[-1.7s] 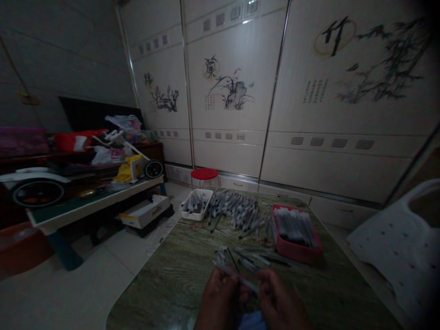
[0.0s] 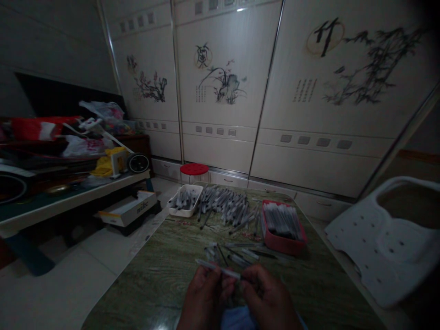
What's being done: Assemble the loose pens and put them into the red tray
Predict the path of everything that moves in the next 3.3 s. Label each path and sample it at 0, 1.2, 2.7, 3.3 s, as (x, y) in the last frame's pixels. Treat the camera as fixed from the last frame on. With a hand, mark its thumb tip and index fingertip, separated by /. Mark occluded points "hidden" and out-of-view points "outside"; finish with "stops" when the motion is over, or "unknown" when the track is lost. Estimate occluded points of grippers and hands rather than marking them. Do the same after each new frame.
right hand: (242, 282)/(240, 284) (243, 280)/(243, 295) (246, 276)/(245, 298) (247, 275)/(247, 302)

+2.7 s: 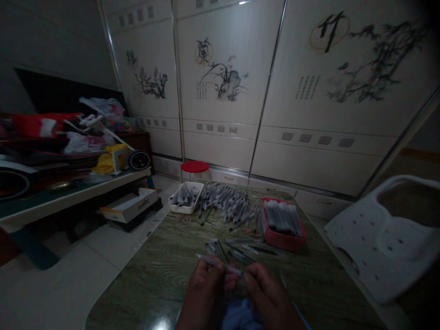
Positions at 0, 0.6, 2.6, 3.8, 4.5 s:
clear pen barrel: (220, 265) (223, 267) (288, 253) hidden (294, 272)
left hand: (225, 262)/(220, 266) (227, 264)/(222, 267) (228, 266)/(230, 260) (268, 295)/(277, 294) (262, 283)/(265, 289)
right hand: (246, 270)/(245, 292) (247, 269)/(247, 295) (311, 259)/(308, 268) (304, 266)/(300, 272) (325, 263)/(322, 286)

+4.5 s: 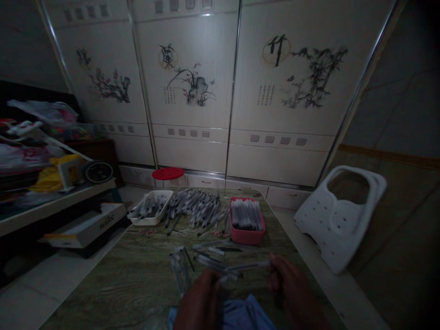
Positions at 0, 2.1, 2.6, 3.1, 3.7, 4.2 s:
clear pen barrel: (247, 267) (183, 282) (246, 223) hidden hidden hidden
left hand: (218, 286)/(223, 290) (172, 261)/(178, 259) (154, 255)/(157, 252) (146, 253)/(149, 254) (139, 257)/(144, 255) (135, 259)/(141, 259)

